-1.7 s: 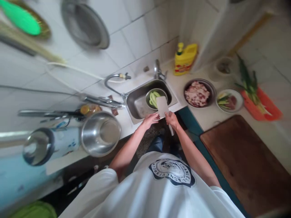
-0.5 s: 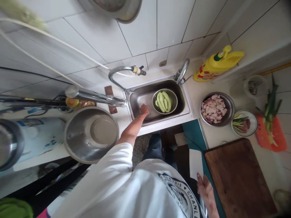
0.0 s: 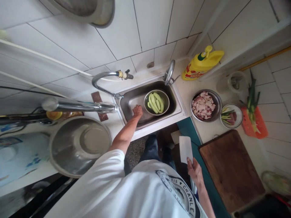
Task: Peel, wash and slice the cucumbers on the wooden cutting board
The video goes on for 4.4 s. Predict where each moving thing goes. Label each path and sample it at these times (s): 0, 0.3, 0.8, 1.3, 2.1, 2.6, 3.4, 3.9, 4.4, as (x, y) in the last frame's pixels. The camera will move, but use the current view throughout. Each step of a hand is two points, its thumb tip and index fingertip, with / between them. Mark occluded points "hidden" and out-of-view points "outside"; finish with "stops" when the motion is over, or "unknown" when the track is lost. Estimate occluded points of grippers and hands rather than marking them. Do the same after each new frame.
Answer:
steel cleaver: hidden (168, 123) (150, 114) (175, 124) (189, 144) (188, 145) (181, 128) (172, 107) (175, 120)
left hand: (143, 110)/(142, 108) (146, 110)/(145, 112) (149, 117)/(147, 117) (144, 108)/(140, 104) (160, 105)/(160, 101) (158, 101)/(156, 98) (163, 107)/(164, 98) (160, 107)/(161, 101) unknown

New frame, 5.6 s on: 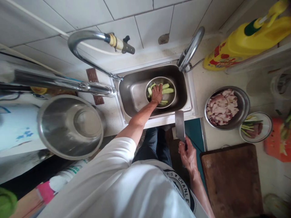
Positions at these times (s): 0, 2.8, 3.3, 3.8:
left hand: (164, 94)/(161, 84) (160, 94)/(156, 86) (158, 93)/(152, 87) (155, 93)/(153, 89)

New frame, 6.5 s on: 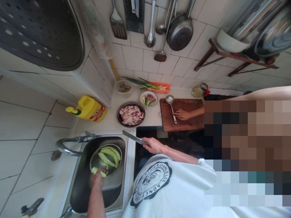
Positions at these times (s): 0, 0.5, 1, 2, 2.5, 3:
steel cleaver: (133, 137) (137, 137) (134, 142) (140, 136) (181, 116) (194, 115)
short peeled cucumber piece: (99, 173) (96, 166) (95, 167) (104, 160) (160, 124) (184, 109)
left hand: (103, 164)/(100, 168) (104, 160)/(102, 164) (100, 163)/(97, 164) (110, 156)/(107, 157) (161, 127)/(159, 125) (183, 112)/(181, 108)
right hand: (145, 146)/(139, 142) (147, 145)/(143, 140) (143, 150)/(142, 144) (150, 145)/(146, 141) (182, 124)/(181, 124) (197, 121)/(194, 121)

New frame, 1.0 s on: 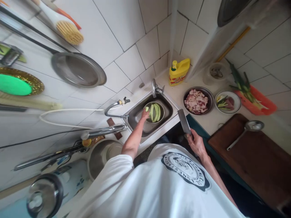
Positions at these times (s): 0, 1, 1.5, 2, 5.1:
steel cleaver: (184, 122) (194, 123) (252, 154) (267, 170) (250, 170)
short peeled cucumber piece: (147, 110) (155, 111) (213, 133) (257, 149) (251, 144)
left hand: (151, 111)/(148, 109) (159, 113)/(157, 112) (211, 135)/(211, 132) (250, 149)/(254, 145) unknown
right hand: (187, 135)/(187, 129) (195, 138)/(194, 132) (246, 161)/(241, 158) (263, 179)/(257, 173) (246, 180)/(244, 176)

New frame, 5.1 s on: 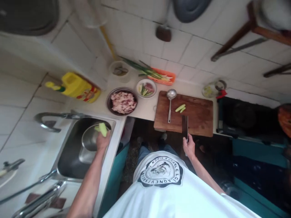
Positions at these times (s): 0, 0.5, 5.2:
steel cleaver: (185, 127) (201, 134) hidden
right hand: (184, 138)/(186, 134) (201, 144)/(200, 140) unknown

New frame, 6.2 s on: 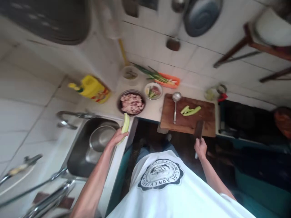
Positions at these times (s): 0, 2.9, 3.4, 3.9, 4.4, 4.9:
steel cleaver: hidden hidden (210, 119) (199, 116) (189, 114) (183, 112)
steel ladle: (176, 104) (114, 102) (116, 97) stops
short peeled cucumber piece: (185, 110) (185, 110) (185, 110) (186, 107) (177, 114) (178, 114)
long peeled cucumber halves: (125, 127) (200, 114) stops
left hand: (129, 133)/(128, 131) (119, 113)/(119, 111) (135, 107)/(133, 102) (187, 109)/(186, 108) (179, 112)/(177, 112) (178, 112)/(175, 111)

